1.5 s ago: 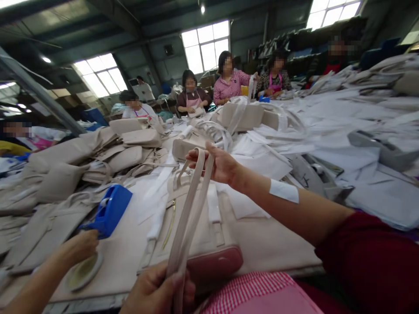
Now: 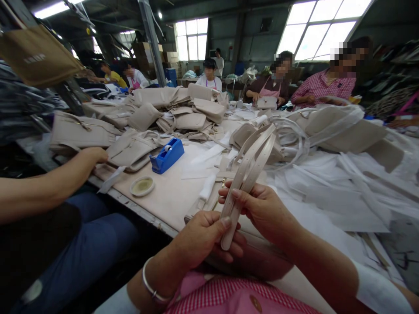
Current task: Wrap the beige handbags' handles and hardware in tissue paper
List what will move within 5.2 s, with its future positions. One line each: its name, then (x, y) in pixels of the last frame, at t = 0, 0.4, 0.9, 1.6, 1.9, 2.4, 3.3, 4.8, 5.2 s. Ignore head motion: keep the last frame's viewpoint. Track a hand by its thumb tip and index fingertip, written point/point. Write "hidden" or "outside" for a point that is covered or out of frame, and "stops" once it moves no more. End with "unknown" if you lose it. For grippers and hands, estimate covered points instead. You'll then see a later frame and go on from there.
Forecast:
beige handbag with long straps: (245, 227) (238, 217) (263, 219) (259, 198) (258, 197) (259, 191) (258, 191) (270, 181) (270, 182)
white tissue paper sleeve: hidden hidden hidden (214, 144) (214, 144) (214, 144) hidden (240, 105) (239, 114)
left hand: (234, 219)/(241, 231) (200, 185)/(205, 186) unknown
right hand: (231, 191)/(225, 185) (244, 200)/(237, 200) (257, 179)/(254, 178) (262, 173)/(258, 175) (263, 173)/(257, 175) (263, 173)/(256, 175) (261, 173)/(254, 176) stops

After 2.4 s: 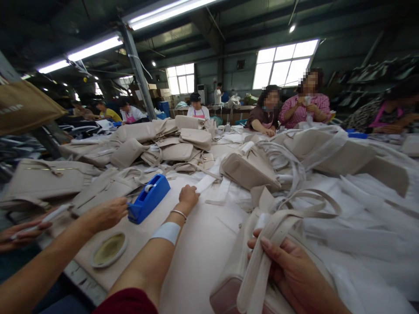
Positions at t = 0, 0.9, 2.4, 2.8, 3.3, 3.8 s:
beige handbag with long straps: (262, 270) (262, 268) (275, 248) (276, 250) (271, 278) outside
white tissue paper sleeve: (203, 184) hidden (214, 161) (215, 169) (177, 240) outside
right hand: (263, 238)/(254, 235) (260, 236)/(253, 235) (258, 237)/(252, 234) (258, 236)/(252, 234) (261, 240)/(254, 236) (277, 271)/(266, 258)

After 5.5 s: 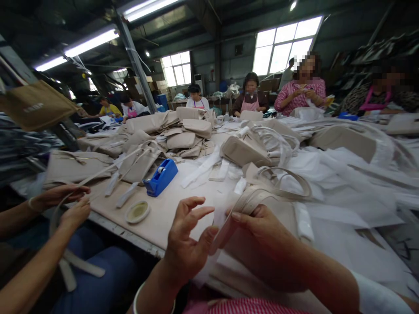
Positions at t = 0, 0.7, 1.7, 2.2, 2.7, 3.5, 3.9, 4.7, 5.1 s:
beige handbag with long straps: (265, 227) (273, 236) (271, 240) (267, 239) (269, 237) (272, 243) (271, 245) stops
white tissue paper sleeve: (213, 235) (213, 247) (204, 255) (205, 258) (208, 264) (221, 254) stops
left hand: (210, 223)/(210, 210) (220, 207)/(221, 209) (220, 219)/(214, 222) (227, 214)/(224, 218) (229, 208)/(234, 211) (212, 218)/(216, 218) (215, 222)/(215, 228) (217, 227)/(218, 234) (213, 225)/(213, 232)
right hand: (231, 214)/(224, 211) (241, 217)/(231, 225) (256, 182)/(257, 183) (230, 214)/(226, 222) (225, 229)/(214, 233) (255, 186)/(246, 192) (254, 189)/(245, 192) (249, 191)/(242, 195) (253, 185)/(244, 188)

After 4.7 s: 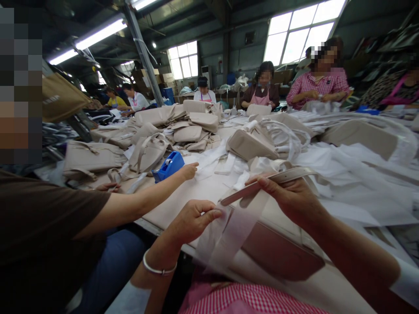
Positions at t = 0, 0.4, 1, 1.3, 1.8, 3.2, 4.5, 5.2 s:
white tissue paper sleeve: (226, 240) (225, 238) (225, 239) (221, 237) (230, 242) (222, 235) (197, 236) (218, 240)
right hand: (256, 179)/(249, 183) (260, 174)/(251, 178) (255, 180)/(247, 184) (239, 203)/(230, 194) (242, 205)/(228, 191) (245, 202)/(231, 185) (216, 201)/(199, 186) (238, 188)/(224, 187)

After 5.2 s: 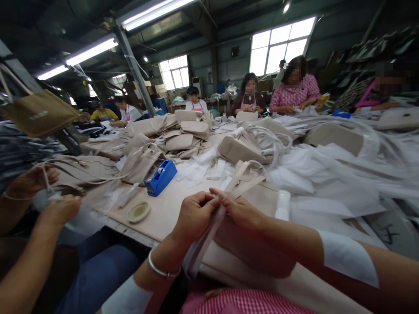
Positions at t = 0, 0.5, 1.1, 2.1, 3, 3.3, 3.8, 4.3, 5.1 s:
beige handbag with long straps: (252, 225) (258, 219) (258, 214) (255, 215) (252, 216) (249, 213) (251, 203) (251, 198) (255, 197)
white tissue paper sleeve: (203, 242) (217, 215) (220, 209) (235, 208) (237, 211) (238, 209) (242, 197) (246, 193) (246, 194)
left hand: (218, 201)/(219, 205) (246, 169)/(242, 175) (250, 166)/(247, 171) (250, 174)/(251, 169) (249, 174)/(251, 175) (252, 169)/(253, 170) (251, 169)/(252, 170) (253, 170)/(254, 171) (248, 177)/(251, 176)
right hand: (219, 191)/(209, 191) (244, 166)/(240, 174) (252, 167)/(248, 171) (271, 177)/(274, 178) (269, 177)/(271, 179) (270, 176)/(270, 178) (266, 179)/(264, 180) (261, 175)/(260, 177) (260, 184)/(257, 183)

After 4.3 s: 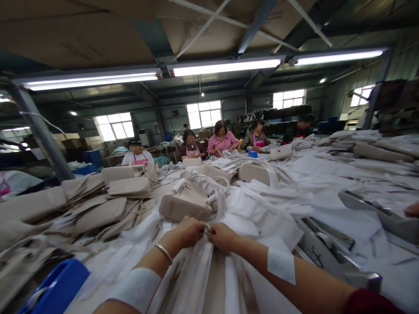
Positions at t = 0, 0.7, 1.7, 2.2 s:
beige handbag with long straps: (206, 283) (210, 279) outside outside
white tissue paper sleeve: (198, 277) (199, 278) outside outside
left hand: (201, 236)/(203, 235) (198, 247)/(201, 242) outside unknown
right hand: (211, 238)/(212, 240) (212, 253)/(209, 252) outside outside

